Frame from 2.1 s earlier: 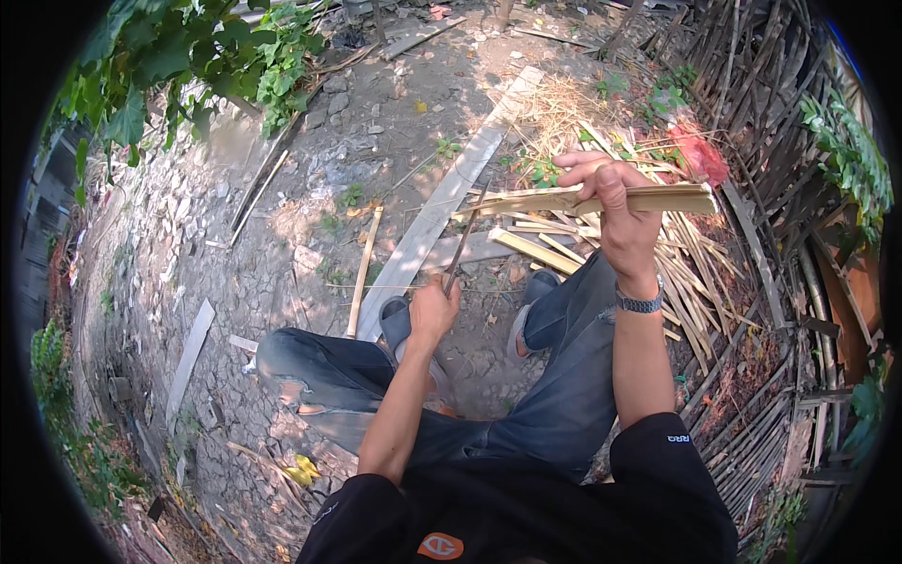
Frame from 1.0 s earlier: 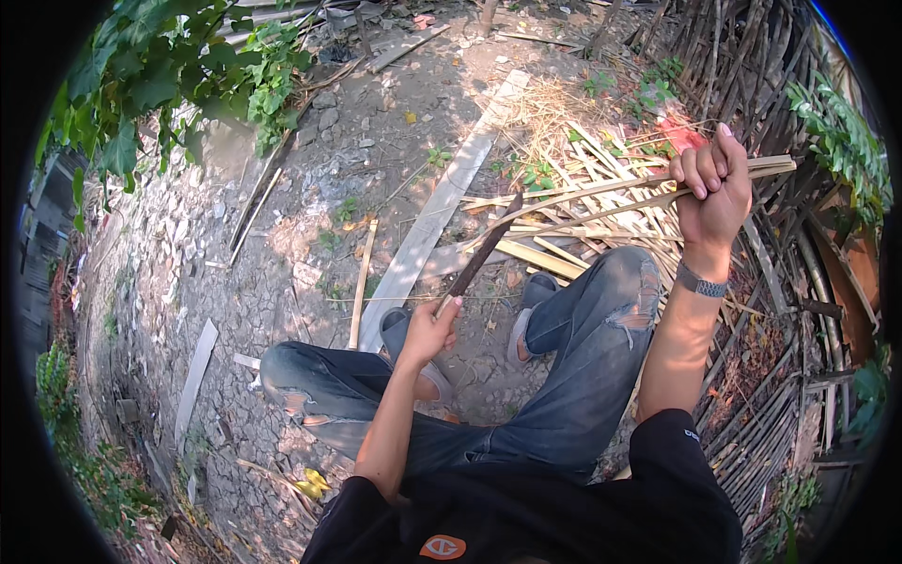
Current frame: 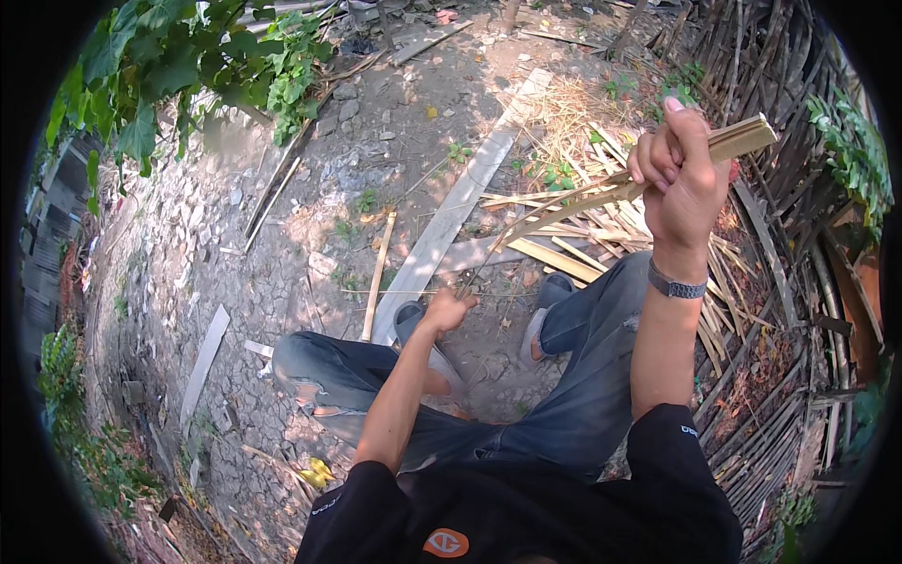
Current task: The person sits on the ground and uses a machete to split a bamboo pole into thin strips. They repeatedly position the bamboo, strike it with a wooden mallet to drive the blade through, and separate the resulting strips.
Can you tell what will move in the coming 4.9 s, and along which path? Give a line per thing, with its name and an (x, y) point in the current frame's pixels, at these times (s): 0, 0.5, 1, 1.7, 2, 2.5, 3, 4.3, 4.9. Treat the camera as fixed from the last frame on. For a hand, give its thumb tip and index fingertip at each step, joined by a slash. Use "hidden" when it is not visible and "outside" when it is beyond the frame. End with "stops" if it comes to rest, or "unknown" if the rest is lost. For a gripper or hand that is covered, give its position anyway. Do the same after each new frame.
machete with wooden handle: (476, 271) (469, 253) (464, 246) (459, 247) (454, 247) (493, 232) (463, 209) (293, 184) (623, 189)
narrow split bamboo piece: (613, 189) (632, 177) (643, 195) (638, 196) (628, 193) (623, 175) (671, 131) (576, 254) (568, 265)
left hand: (474, 298)/(470, 304) (453, 293)/(440, 293) (457, 284)/(444, 297) (447, 291)/(431, 287) (435, 292)/(421, 292) (468, 289)/(452, 285) (442, 264)/(428, 268) (286, 223)/(324, 229) (527, 253)/(512, 220)
right hand: (677, 101)/(679, 153) (727, 97)/(732, 149) (749, 145)/(745, 186) (730, 138)/(725, 182) (734, 126)/(730, 182) (719, 107)/(716, 154) (843, 142)/(843, 191) (663, 313)/(663, 310) (600, 187)/(583, 198)

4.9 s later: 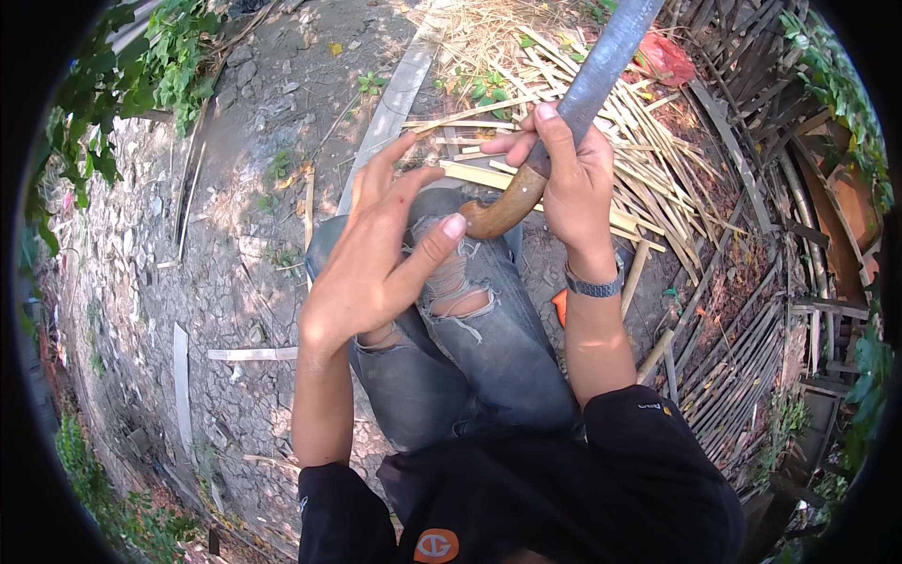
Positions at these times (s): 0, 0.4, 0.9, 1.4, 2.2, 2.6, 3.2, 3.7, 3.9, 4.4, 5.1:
machete with wooden handle: (581, 106) (564, 179) (553, 182) (626, 255) (591, 13) (333, 195) outside (490, 133) (477, 267) (435, 190) (355, 97)
thin bamboo strip: (309, 219) (309, 219) (330, 214) (536, 113) hidden hidden hidden hidden hidden hidden hidden
wide half-round bamboo section: (533, 193) (533, 193) (537, 202) (573, 230) (475, 74) (461, 77) (257, 125) (314, 163) (322, 147) (344, 160) (374, 154)
left hand: (453, 213)/(429, 168) (324, 352)/(308, 350) (316, 327)/(310, 325) (393, 149)/(377, 109) (306, 188)/(229, 144) (400, 245)/(366, 198) (298, 151)/(248, 139) (247, 94)/(262, 87) (264, 74)/(281, 64) (314, 112)/(313, 119) (366, 94)/(354, 109)
right hand: (547, 105)/(523, 122) (558, 218)/(571, 215) (560, 216)/(565, 209) (600, 282)/(615, 280) (590, 92)/(617, 96) (433, 158)/(415, 154) (469, 63)/(517, 81) (501, 167)/(497, 140) (485, 290)/(473, 272) (474, 273)/(466, 217) (385, 188)/(386, 125)

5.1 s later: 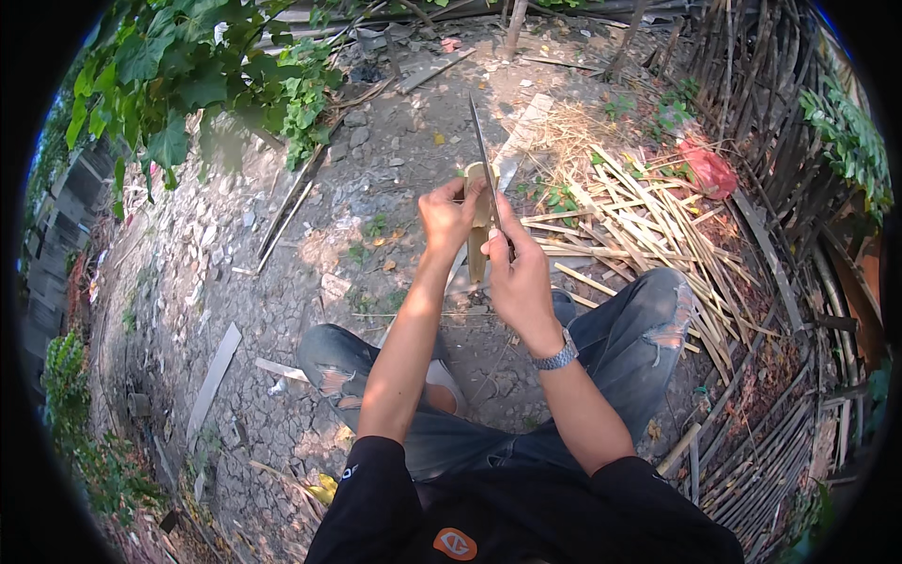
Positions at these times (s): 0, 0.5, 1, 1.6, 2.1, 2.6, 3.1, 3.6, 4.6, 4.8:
machete with wooden handle: (488, 176) (480, 172) (475, 168) (471, 181) (458, 202) (432, 203) (434, 213) (442, 194) (462, 176) (463, 183)
wide half-round bamboo section: (478, 226) (477, 225) (474, 217) (471, 204) (468, 217) (466, 220) (468, 226) (456, 220) (471, 213) (475, 215)
wooden stick mallet: (662, 374) (662, 374) (662, 374) (662, 374) (662, 374) (662, 374) (645, 409) (759, 206) (489, 42) (497, 66)
left hand: (484, 179)/(471, 189) (478, 180)/(468, 190) (474, 181)/(467, 187) (466, 283)/(469, 248) (465, 260)/(476, 247) (406, 248)/(439, 270) (412, 257)/(442, 283) (431, 249)/(450, 276) (448, 235)/(458, 269) (449, 237)/(457, 271)
right hand: (496, 237)/(502, 199) (490, 237)/(496, 197) (483, 236)/(489, 196) (466, 226)/(474, 194) (549, 262)/(552, 228) (612, 432)/(637, 421) (601, 471)/(617, 470) (666, 315)/(671, 317) (477, 168)/(493, 154) (486, 164)/(505, 140)

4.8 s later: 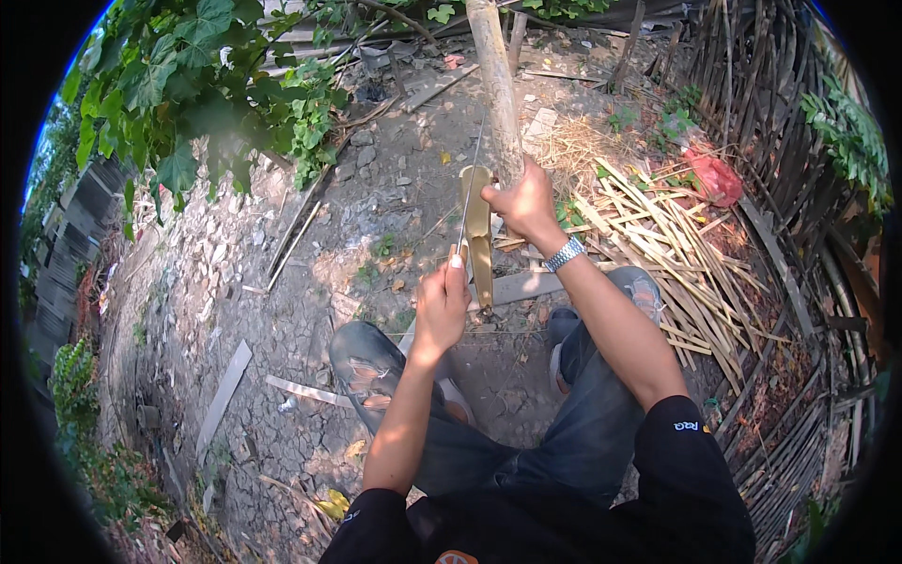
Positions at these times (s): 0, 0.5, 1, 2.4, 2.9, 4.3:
machete with wooden handle: (467, 204) (463, 207) (463, 204) (449, 202) (442, 201) (429, 226)
wide half-round bamboo section: (479, 237) (476, 234) (474, 227) (468, 215) (463, 213) (454, 224)
wooden stick mallet: (498, 85) (529, 64) (518, 156) (813, 198) (746, 198) (792, 192)
left hand: (453, 259)/(463, 292) (461, 252)/(469, 276) (455, 242)/(471, 278) (434, 222)/(410, 258) (434, 225)/(414, 254) (419, 246)/(401, 275)
right hand: (489, 185)/(508, 160) (531, 145)/(546, 127) (622, 219)/(626, 195) (824, 155)/(817, 168) (680, 212)/(676, 218) (739, 158)/(729, 162)

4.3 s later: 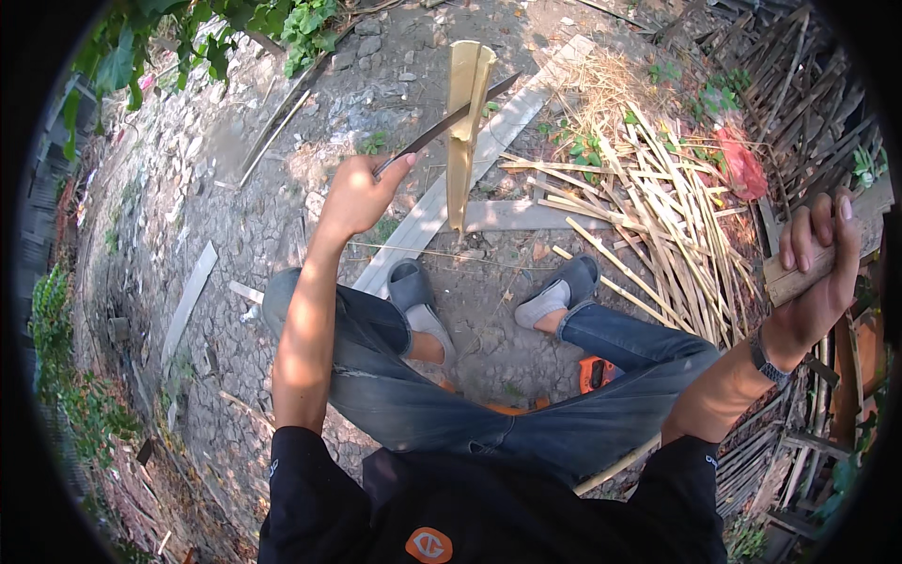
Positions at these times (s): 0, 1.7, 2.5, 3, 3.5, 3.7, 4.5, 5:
machete with wooden handle: (430, 134) (457, 124) (446, 130) (450, 139) (440, 145) (460, 146) (453, 155) (452, 183)
wide half-round bamboo section: (462, 137) (478, 123) (468, 131) (475, 136) (457, 121) (479, 121) (463, 114) (458, 117)
wooden stick mallet: (839, 240) (863, 163) (552, 144) (768, 136) (689, 137) (809, 155) (712, 125) (526, 163)
left hand: (413, 157)/(384, 190) (448, 150)/(416, 180) (429, 156)/(402, 186) (436, 161)/(406, 185) (430, 169)/(409, 200) (447, 172)/(428, 196) (445, 181)/(428, 201) (443, 205)/(431, 218)

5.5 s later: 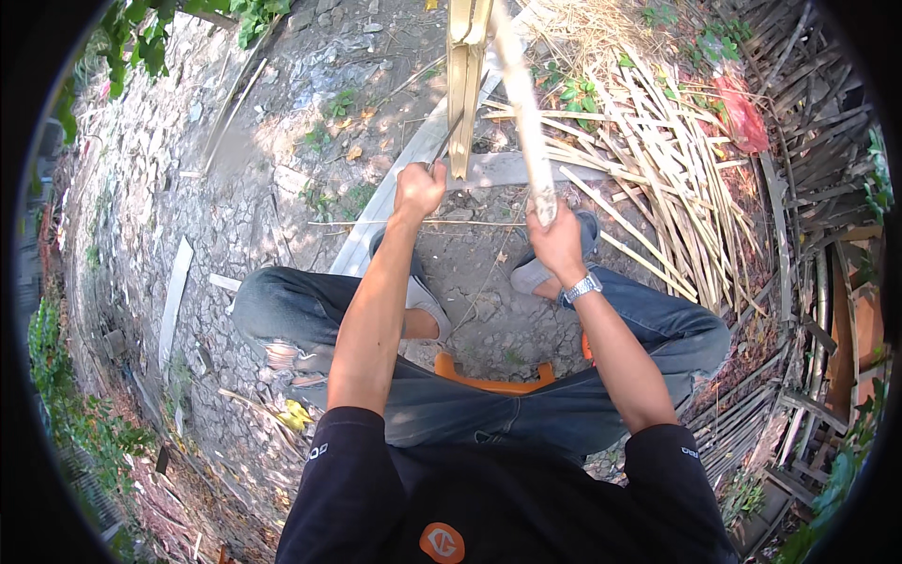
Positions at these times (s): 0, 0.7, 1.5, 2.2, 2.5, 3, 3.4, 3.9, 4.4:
machete with wooden handle: (447, 141) (436, 177) (446, 176) (459, 171) (462, 175) (453, 198) (439, 180) (444, 171) (396, 182)
wide half-round bamboo section: (465, 56) (436, 73) (502, 105) (506, 108) (515, 107) (482, 99) (463, 78) (497, 88) (478, 70)
wooden stick mallet: (524, 106) (683, 239) hidden hidden hidden hidden hidden hidden hidden
left hand: (442, 167)/(425, 185) (435, 196)/(425, 209) (440, 205)/(435, 219) (460, 192)/(450, 195) (466, 200)/(452, 204) (455, 226)/(447, 235) (441, 211)/(436, 219) (458, 207)/(451, 220) (415, 203)/(410, 219)
right hand: (533, 210)/(543, 204) (588, 187)/(641, 166) (526, 41)/(522, 33) (539, 47)/(544, 47) (540, 49)/(555, 58) (490, 33)/(519, 34) (463, 12)/outside (518, 15)/(546, 35) outside/(550, 20)

